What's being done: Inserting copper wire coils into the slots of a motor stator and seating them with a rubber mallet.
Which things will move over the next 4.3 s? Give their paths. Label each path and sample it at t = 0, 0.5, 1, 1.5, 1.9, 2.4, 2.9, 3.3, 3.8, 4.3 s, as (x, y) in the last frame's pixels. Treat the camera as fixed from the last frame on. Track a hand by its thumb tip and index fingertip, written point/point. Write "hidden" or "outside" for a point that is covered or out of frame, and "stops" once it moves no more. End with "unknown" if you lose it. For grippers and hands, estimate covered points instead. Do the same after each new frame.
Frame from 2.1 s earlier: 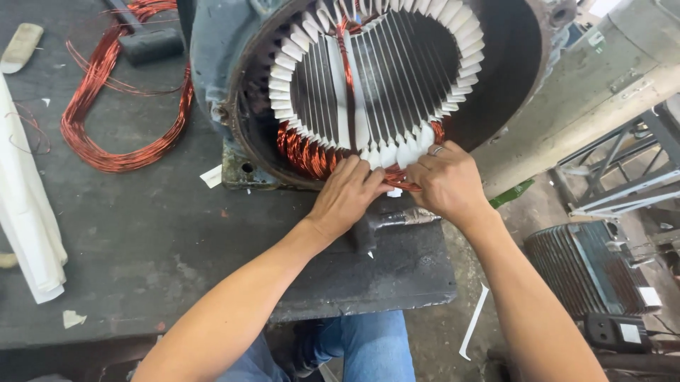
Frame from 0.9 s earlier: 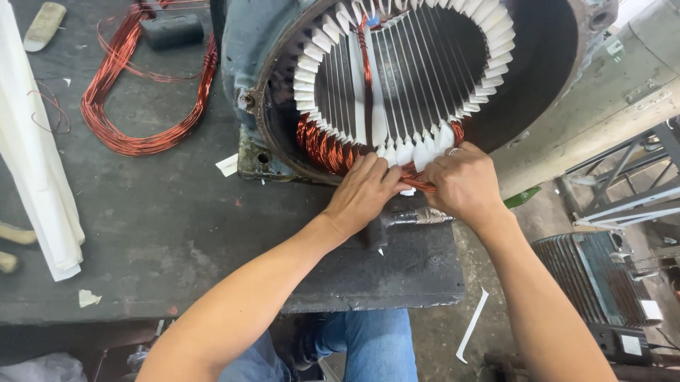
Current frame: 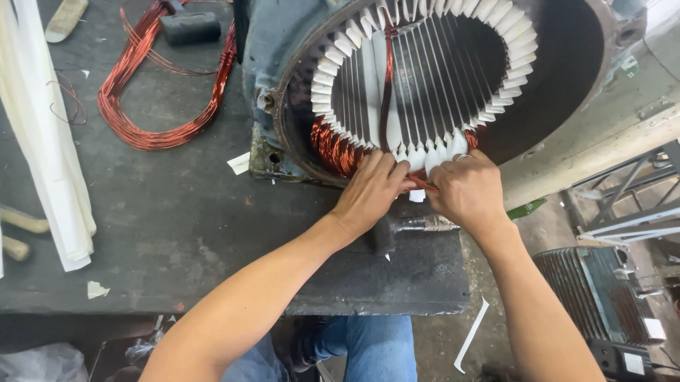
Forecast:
copper wire coil: (419, 181) (421, 185) (405, 177) (404, 181) (396, 172) (396, 177) (392, 171) (388, 163) stops
left hand: (415, 185)/(405, 169) (418, 192)/(407, 177) (407, 184)/(399, 158) (408, 189)/(398, 165) (380, 179)/(396, 156) (390, 185)/(398, 164) (387, 190)/(390, 166) (401, 209)/(398, 164) (407, 213)/(403, 167) (409, 213)/(401, 167)
right hand: (433, 182)/(440, 186) (435, 188)/(450, 189) (418, 183)/(428, 190) (412, 195)/(418, 189) (406, 180)/(411, 180) (409, 190)/(416, 198) (404, 187)/(415, 195) (409, 186)/(412, 186) (409, 184)/(411, 192) (407, 184)/(410, 194)

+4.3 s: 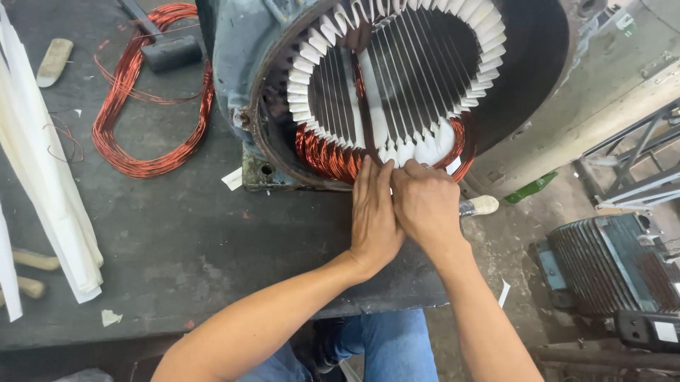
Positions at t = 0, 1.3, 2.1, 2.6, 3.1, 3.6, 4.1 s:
left hand: (403, 208)/(389, 164) (418, 216)/(397, 164) stops

